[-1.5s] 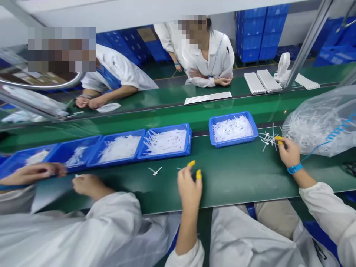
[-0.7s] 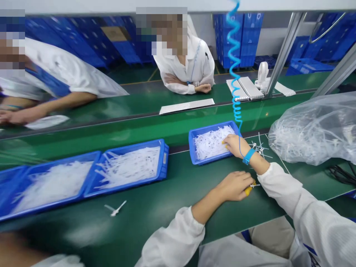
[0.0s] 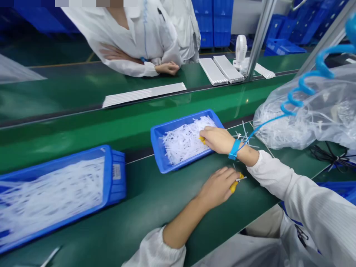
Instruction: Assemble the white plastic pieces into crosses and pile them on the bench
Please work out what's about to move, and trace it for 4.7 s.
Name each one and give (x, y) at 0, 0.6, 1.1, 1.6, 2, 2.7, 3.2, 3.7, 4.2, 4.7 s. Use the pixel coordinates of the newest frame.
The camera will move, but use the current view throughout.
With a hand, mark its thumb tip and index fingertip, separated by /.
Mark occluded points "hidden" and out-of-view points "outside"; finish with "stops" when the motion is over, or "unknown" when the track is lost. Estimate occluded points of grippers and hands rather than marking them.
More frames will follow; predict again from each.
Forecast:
white plastic cross piece: (241, 179) (239, 174) (235, 169) (230, 170) (235, 173) (235, 176) (235, 176) (233, 176) (234, 175) (238, 176)
left hand: (231, 185)/(239, 180) (230, 183)/(237, 178) (228, 178)/(233, 173) (227, 175)/(230, 172) (228, 179)/(233, 173) (230, 178)/(232, 174) (227, 176)/(230, 174) (229, 176)/(231, 174) (229, 176)/(230, 173) (239, 176)/(236, 169)
right hand: (204, 138)/(202, 140) (207, 139)/(202, 140) (204, 130)/(202, 130) (236, 171)/(232, 170) (239, 169)/(240, 165) (239, 177)/(241, 177) (238, 177)/(242, 178) (241, 178)/(238, 179) (240, 176)/(237, 177) (244, 180)/(247, 172)

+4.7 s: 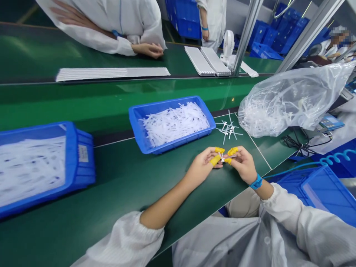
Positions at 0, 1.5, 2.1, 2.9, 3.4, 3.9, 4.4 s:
left hand: (224, 156)/(221, 152) (219, 162)/(220, 159) (221, 161)/(219, 158) (222, 160)/(220, 159) (221, 158)/(219, 154) (220, 163)/(218, 163) (218, 161)/(218, 159)

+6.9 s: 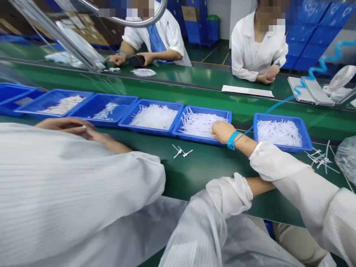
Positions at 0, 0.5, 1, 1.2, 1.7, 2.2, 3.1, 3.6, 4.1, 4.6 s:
white plastic cross piece: hidden hidden (305, 173) (304, 167) (297, 158) (296, 157) (297, 160) (298, 161) (298, 162) (299, 159)
thin translucent plastic strip: hidden (218, 124) (294, 143) (310, 155) (313, 155) (311, 157) (309, 158) (311, 158) (314, 162) (314, 160)
right hand: (217, 133)/(215, 134) (215, 128)/(217, 126) (291, 144)/(293, 143) (308, 156)/(310, 153) (307, 156)/(305, 156) (304, 159)/(305, 158) (302, 159)/(304, 158) (303, 160)/(306, 159) (302, 162)/(305, 161) (307, 161)/(303, 156)

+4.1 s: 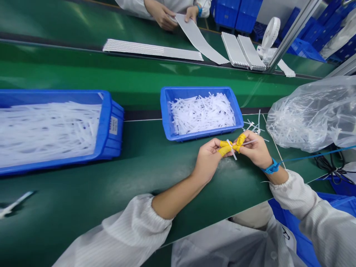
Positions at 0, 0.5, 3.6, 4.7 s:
white plastic cross piece: hidden hidden (74, 191) (251, 173)
white plastic cross piece: (231, 148) (231, 145) (254, 132) hidden
white plastic cross piece: (12, 207) hidden (75, 192) (252, 173)
left hand: (234, 147)/(225, 150) (233, 144)/(226, 146) (77, 196)/(63, 187) (252, 177)/(251, 173)
right hand: (233, 149)/(239, 144) (238, 146)/(236, 139) (256, 130)/(259, 120) (253, 128)/(251, 123)

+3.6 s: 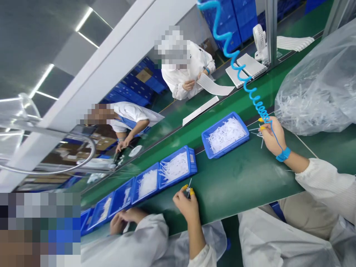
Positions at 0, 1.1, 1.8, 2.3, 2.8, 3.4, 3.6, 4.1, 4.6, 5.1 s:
white plastic cross piece: (189, 188) (275, 168) (270, 168) stops
white plastic cross piece: (189, 188) (274, 166) (260, 166) (236, 148) (234, 144) stops
thin translucent plastic strip: hidden hidden hidden hidden (231, 124) (244, 135) (245, 138) (246, 139) stops
left hand: (190, 190)/(186, 186) (273, 171)/(275, 168) (268, 165)/(275, 162) (247, 149)/(251, 147) (243, 146)/(246, 144) (245, 148)/(244, 146) (244, 148)/(244, 146) (240, 147)/(241, 145) stops
right hand: (261, 130)/(260, 121) (255, 131)/(252, 128) (245, 130)/(238, 130) (236, 131)/(234, 134) (229, 124)/(230, 122) (242, 137)/(245, 133) (243, 140)/(245, 139) (242, 143)/(244, 139) stops

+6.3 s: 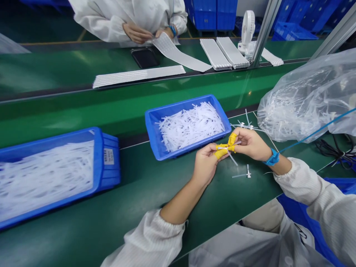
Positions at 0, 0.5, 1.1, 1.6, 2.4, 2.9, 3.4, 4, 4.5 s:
left hand: (227, 150)/(220, 152) (228, 150)/(220, 152) (228, 151)/(220, 153) (224, 145)/(221, 142) (227, 148)/(220, 146) (228, 153)/(224, 152) (227, 149)/(223, 146) (224, 146)/(222, 143) (223, 150)/(219, 147)
right hand: (228, 151)/(231, 144) (229, 151)/(229, 144) (229, 151)/(228, 146) (230, 144)/(225, 139) (230, 148)/(225, 142) (229, 151)/(232, 142) (227, 150)/(230, 140) (232, 144)/(227, 136) (232, 149)/(225, 143)

